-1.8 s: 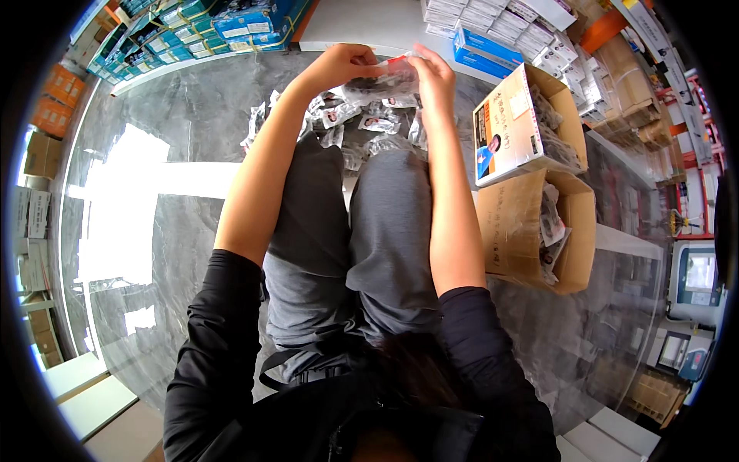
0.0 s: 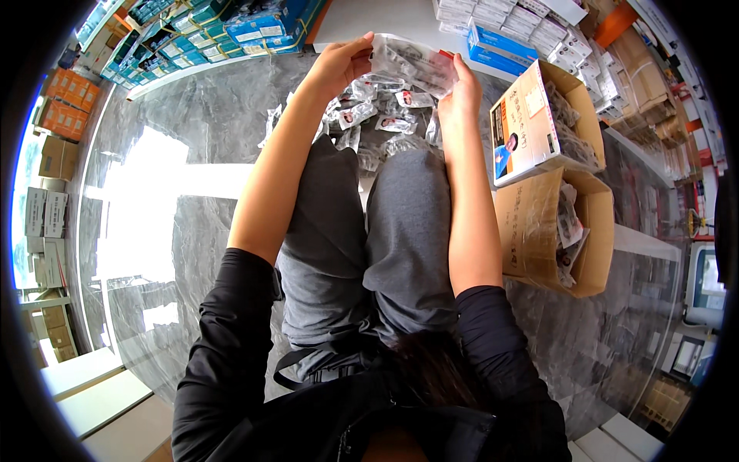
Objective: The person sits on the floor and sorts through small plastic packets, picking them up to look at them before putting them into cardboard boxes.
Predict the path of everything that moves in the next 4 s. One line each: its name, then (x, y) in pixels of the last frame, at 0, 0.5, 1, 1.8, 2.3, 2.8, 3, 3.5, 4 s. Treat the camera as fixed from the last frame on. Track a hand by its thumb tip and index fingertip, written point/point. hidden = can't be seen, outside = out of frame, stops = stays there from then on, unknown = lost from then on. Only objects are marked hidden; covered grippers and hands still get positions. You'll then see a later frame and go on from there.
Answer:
left hand: (367, 36)/(379, 43) (364, 33)/(369, 37) (367, 26)/(376, 30) (384, 35)/(389, 44) (375, 33)/(384, 41) (379, 29)/(398, 35) (386, 35)/(397, 48) (369, 29)/(381, 39) (381, 32)/(393, 44)
right hand: (457, 55)/(449, 51) (456, 53)/(447, 49) (459, 56)/(453, 52) (452, 55)/(442, 52) (431, 54)/(429, 49) (450, 51)/(438, 51) (455, 55)/(441, 55) (443, 52)/(431, 47) (449, 54)/(437, 48)

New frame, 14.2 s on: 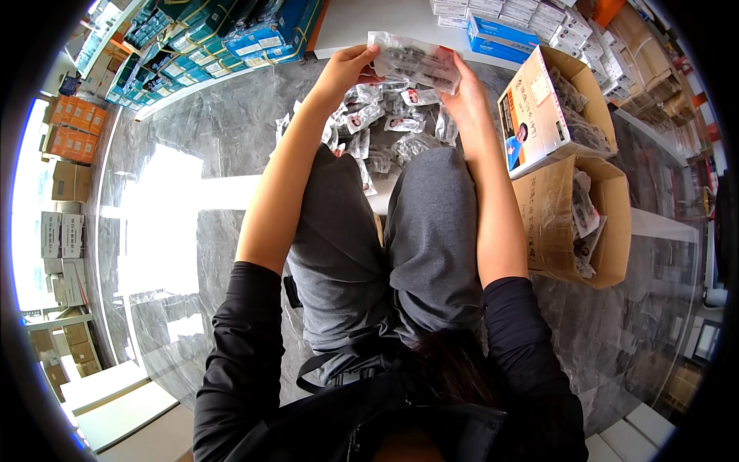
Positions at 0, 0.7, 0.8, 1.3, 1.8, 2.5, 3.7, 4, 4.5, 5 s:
right hand: (455, 53)/(438, 51) (459, 54)/(443, 52) (460, 54)/(444, 52) (461, 55)/(446, 53) (465, 51)/(447, 47) (461, 50)/(445, 47) (458, 51)/(443, 48) (471, 58)/(454, 52) (465, 46)/(440, 44) (447, 48)/(436, 46)

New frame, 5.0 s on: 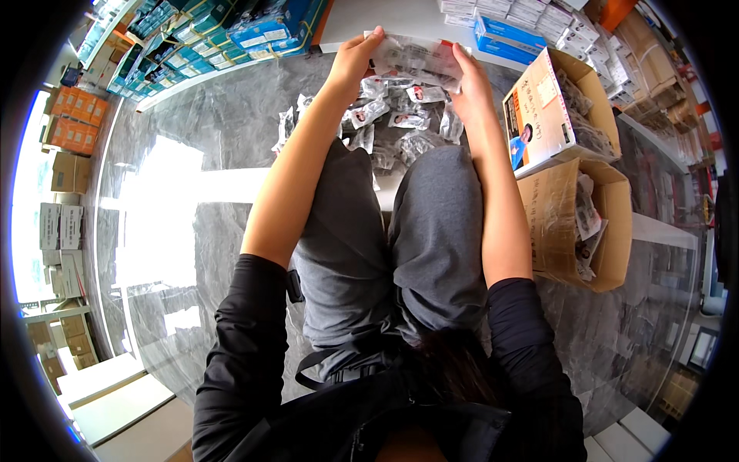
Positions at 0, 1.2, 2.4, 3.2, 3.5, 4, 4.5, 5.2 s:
clear plastic packet of dark parts with red label: (416, 60) (422, 51) (506, 66) (606, 207) (588, 199) hidden hidden hidden
left hand: (382, 31)/(390, 42) (388, 53)/(396, 50) (424, 47)/(436, 38) (507, 112)/(519, 104) (459, 127)/(460, 127) (375, 92)/(377, 93) (357, 130)/(355, 108) (357, 130)/(360, 123)
right hand: (457, 46)/(445, 43) (467, 57)/(458, 54) (510, 69)/(499, 60) (614, 180)/(605, 188) (532, 96)/(531, 87) (417, 89)/(416, 89) (405, 126)/(408, 121) (404, 131)/(404, 129)

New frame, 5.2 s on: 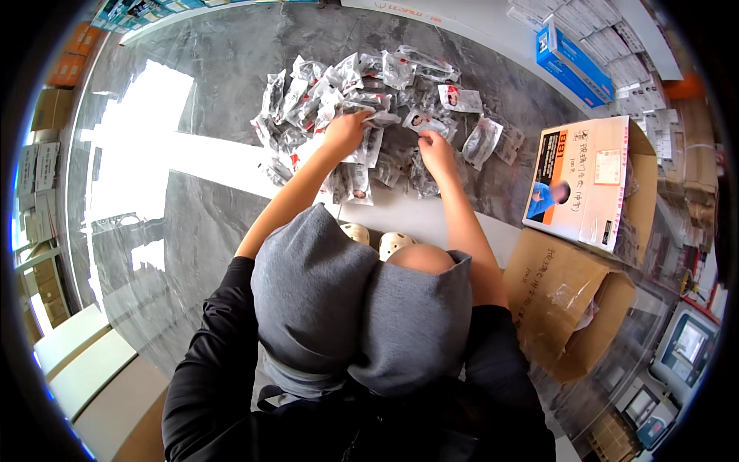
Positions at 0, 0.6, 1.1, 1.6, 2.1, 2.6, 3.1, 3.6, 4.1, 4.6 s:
clear plastic packet of dark parts with red label: (374, 117) (357, 145) (453, 45) (477, 90) (464, 83) (468, 76) (463, 73) (463, 73) (457, 79) (454, 80)
left hand: (363, 122)/(369, 113) (359, 133)/(356, 140) (432, 37)/(430, 42) (458, 35)/(444, 44) (439, 26)/(438, 41) (451, 24)/(448, 33) (443, 19)/(438, 29) (441, 12)/(435, 26) (439, 29)/(427, 40) (437, 21)/(418, 38)
right hand: (422, 138)/(422, 133) (412, 134)/(414, 127) (504, 50)/(488, 54) (536, 114)/(518, 106) (532, 108)/(524, 98) (522, 105)/(511, 101) (522, 106)/(511, 102) (525, 108)/(510, 101) (522, 115)/(506, 111) (521, 118)/(509, 110)

